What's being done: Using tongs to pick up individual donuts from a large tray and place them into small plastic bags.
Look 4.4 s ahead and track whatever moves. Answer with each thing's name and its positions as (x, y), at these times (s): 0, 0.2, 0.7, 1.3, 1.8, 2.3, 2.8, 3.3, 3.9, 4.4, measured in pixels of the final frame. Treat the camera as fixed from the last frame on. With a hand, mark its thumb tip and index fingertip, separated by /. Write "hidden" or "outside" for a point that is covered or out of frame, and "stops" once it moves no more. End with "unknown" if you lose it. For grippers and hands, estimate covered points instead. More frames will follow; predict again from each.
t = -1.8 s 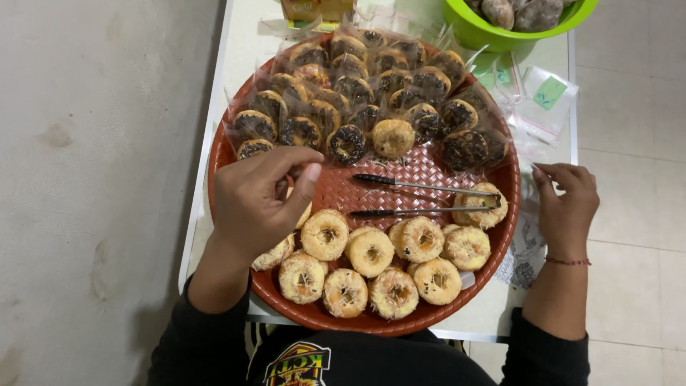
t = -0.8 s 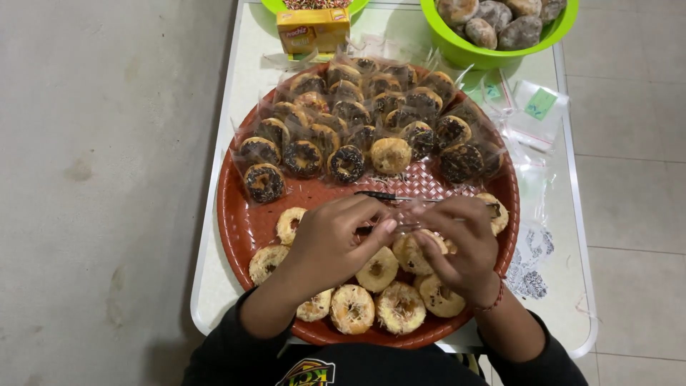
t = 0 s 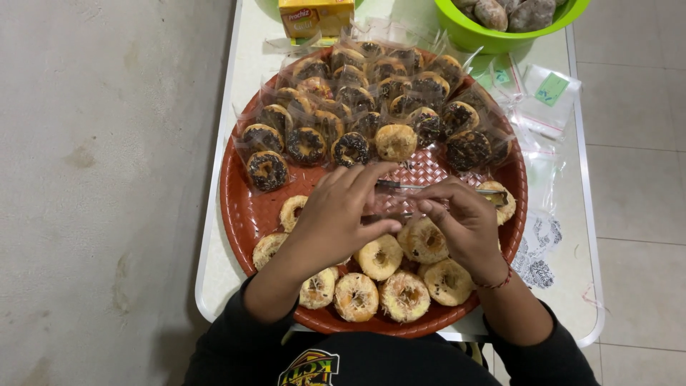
clear plastic bag: (399, 202) (393, 202) (403, 207) (345, 187) (366, 177) (379, 178) (381, 180) (384, 184) (388, 171) (390, 140)
left hand: (393, 229)/(394, 168) (404, 235)/(402, 183) (386, 218)/(386, 212) (334, 177)/(326, 183) (351, 184)/(347, 186) (369, 190)/(361, 178) (369, 190)/(379, 164) (366, 174)/(376, 139) (368, 167)/(369, 119) (341, 142)/(356, 90)
right hand: (416, 205)/(415, 195) (408, 213)/(405, 212) (419, 210)/(417, 215) (482, 180)/(468, 173) (427, 197)/(423, 177) (386, 195)/(391, 190) (397, 172)/(386, 168) (399, 168)/(384, 170) (435, 190)/(401, 180) (422, 165)/(412, 134)

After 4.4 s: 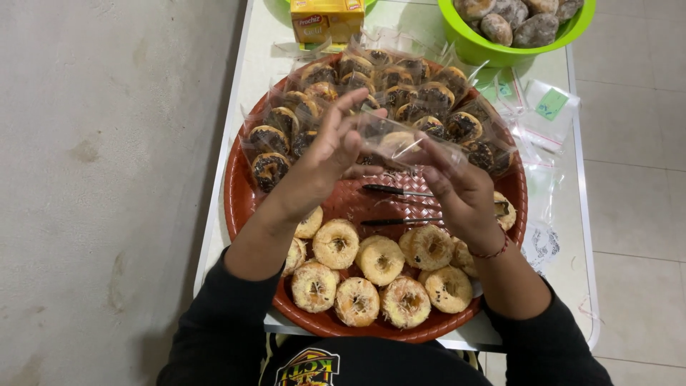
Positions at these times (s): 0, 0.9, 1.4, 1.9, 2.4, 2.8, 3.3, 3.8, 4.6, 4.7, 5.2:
metal tongs with black tips: (431, 207) (431, 207) (431, 207) (444, 200) (561, 246) (559, 257) (553, 253) (542, 244) (467, 192) (463, 194) (455, 193)
clear plastic bag: (401, 145) (401, 168) (371, 136) (374, 137) (372, 134) (372, 133) (368, 133) (364, 137) (348, 143) (348, 143) (356, 143)
cheese-topped donut: (499, 211) (499, 211) (499, 211) (499, 211) (499, 211) (499, 211) (499, 211) (474, 202) (400, 166) (398, 168) (391, 166)
left hand: (360, 142)/(370, 95) (402, 180)/(405, 125) (359, 133)/(353, 96) (361, 133)/(356, 97) (358, 128)/(354, 95) (357, 129)/(355, 97) (355, 128)/(351, 96) (351, 131)/(347, 99) (341, 144)/(336, 106) (340, 144)/(335, 105) (348, 151)/(341, 110)
right hand: (429, 170)/(420, 140) (394, 189)/(393, 162) (457, 202)/(441, 173) (458, 220)/(449, 186) (571, 269)/(589, 244) (581, 271)/(589, 254) (570, 269)/(577, 243) (552, 271)/(574, 260) (485, 213)/(477, 184) (481, 214)/(473, 186) (473, 215)/(469, 185)

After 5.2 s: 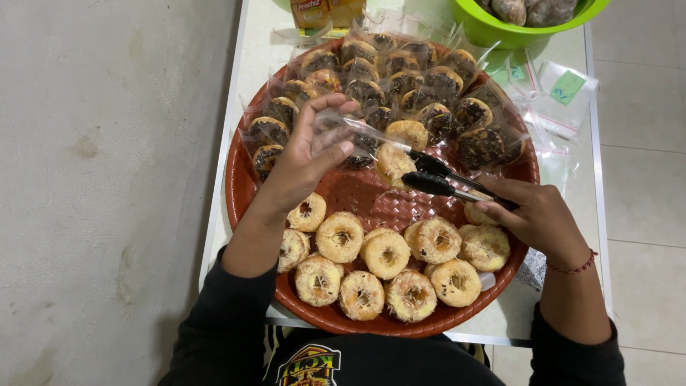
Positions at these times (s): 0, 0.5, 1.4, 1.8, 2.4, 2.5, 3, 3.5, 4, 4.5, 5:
metal tongs with black tips: (463, 186) (463, 184) (458, 182) (458, 179) (447, 186) (446, 188) (453, 186) (451, 188) (446, 189) (454, 186) (447, 189)
clear plastic bag: (359, 137) (366, 146) (368, 151) (368, 149) (366, 161) (365, 161) (369, 159) (368, 162) (369, 165) stops
cheese-topped donut: (394, 164) (399, 159) (392, 155) (392, 149) (379, 162) (377, 162) (374, 158) (371, 162) (367, 163) (376, 156) (368, 163)
left hand: (350, 146)/(343, 102) (356, 154)/(350, 108) (357, 150)/(312, 77) (347, 140)/(314, 84) (369, 170)/(340, 98) (367, 170)/(337, 94) (364, 163)/(340, 96) (366, 168)/(343, 100) (365, 167)/(344, 100) (358, 165)/(345, 105) (368, 175)/(351, 102)
right hand: (482, 209)/(477, 177) (484, 205)/(477, 177) (469, 200)/(480, 176) (464, 199)/(479, 175) (454, 206)/(467, 178) (450, 206)/(465, 178) (459, 205)/(469, 175) (457, 204)/(471, 178) (454, 206)/(464, 177) (461, 204)/(473, 176) (456, 206)/(469, 180)

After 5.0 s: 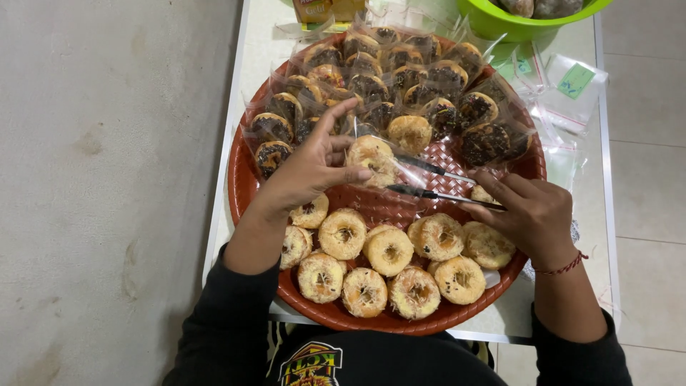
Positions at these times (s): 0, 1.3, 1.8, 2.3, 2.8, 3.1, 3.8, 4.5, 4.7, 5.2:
metal tongs with black tips: (452, 188) (452, 188) (474, 179) (458, 191) (463, 195) (468, 198) stops
clear plastic bag: (377, 162) (379, 165) (354, 126) (353, 127) (425, 139) (458, 145) stops
cheese-topped donut: (371, 162) (364, 160) (336, 126) (346, 126) (423, 140) (458, 146) (458, 147) (460, 147) (454, 147) (454, 147)
left hand: (371, 174)/(354, 100) (369, 163)/(375, 132) (340, 133)/(335, 101) (345, 135)/(334, 111) (410, 147)/(413, 126) (430, 153)/(440, 145) (418, 142)/(440, 144) (425, 147)/(455, 109) (428, 141)/(438, 92) (320, 126)/(320, 123)
right hand: (461, 204)/(474, 178) (460, 202)/(470, 179) (486, 206)/(505, 170) (471, 213)/(480, 183) (476, 217)/(488, 187) (484, 219)/(494, 192) (483, 218)/(492, 190) (477, 215)/(482, 181) (494, 197)/(504, 177) (554, 172)/(577, 145)

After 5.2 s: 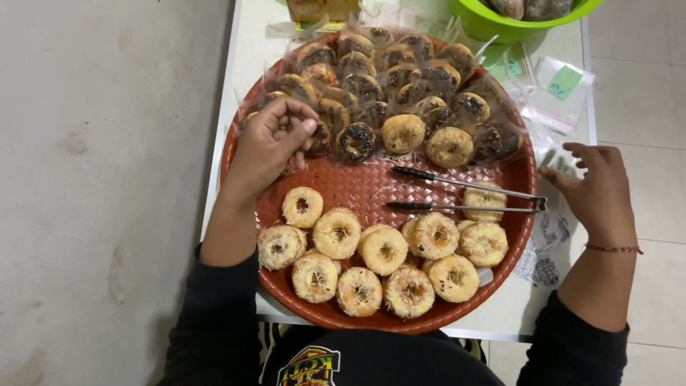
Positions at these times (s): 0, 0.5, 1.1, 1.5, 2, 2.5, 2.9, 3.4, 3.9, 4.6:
clear plastic bag: (555, 159) (550, 155) (557, 151) (563, 152) (554, 153) (569, 164) (561, 188) (578, 168) (420, 196) (408, 193)
left hand: (314, 125)/(314, 123) (299, 122)/(300, 121) (300, 121)/(302, 121) (299, 121)/(301, 120) (298, 120)/(300, 118) (297, 118)/(300, 118) (297, 118)/(300, 117) (296, 120)/(298, 118) (397, 248)/(381, 160) (387, 208)/(387, 198)
right hand: (544, 173)/(566, 147) (546, 172)/(560, 153) (569, 166)/(576, 163) (579, 167)/(608, 136) (579, 168)/(577, 159) (590, 169)/(623, 131) (581, 183)/(597, 133) (608, 168)/(625, 127) (450, 249)/(435, 196) (436, 208)/(430, 186)

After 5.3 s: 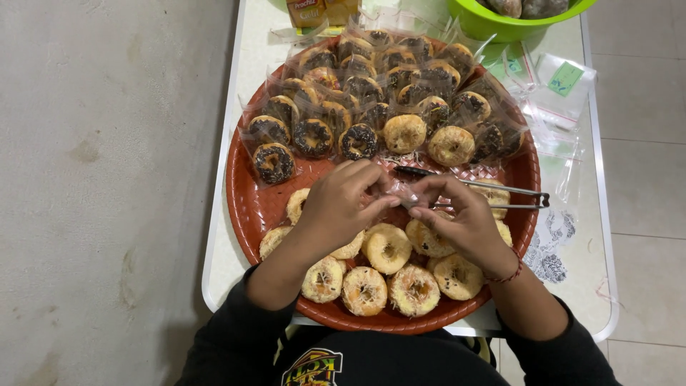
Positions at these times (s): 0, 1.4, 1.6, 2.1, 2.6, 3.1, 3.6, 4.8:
clear plastic bag: (404, 195) (392, 194) (396, 195) (394, 209) (416, 193) (410, 195) (409, 207) (282, 122)
left hand: (395, 204)/(385, 193) (371, 172)/(370, 130) (370, 176)/(378, 130) (371, 181)/(377, 135) (382, 192)/(375, 128) (388, 187)/(394, 139) (404, 207)/(418, 151) (264, 119)/(268, 99)
right hand: (411, 215)/(415, 189) (426, 208)/(401, 191) (421, 211)/(401, 199) (415, 220)/(389, 213) (418, 216)/(397, 182) (416, 219)/(388, 193) (412, 231)/(379, 197) (505, 215)/(495, 179)

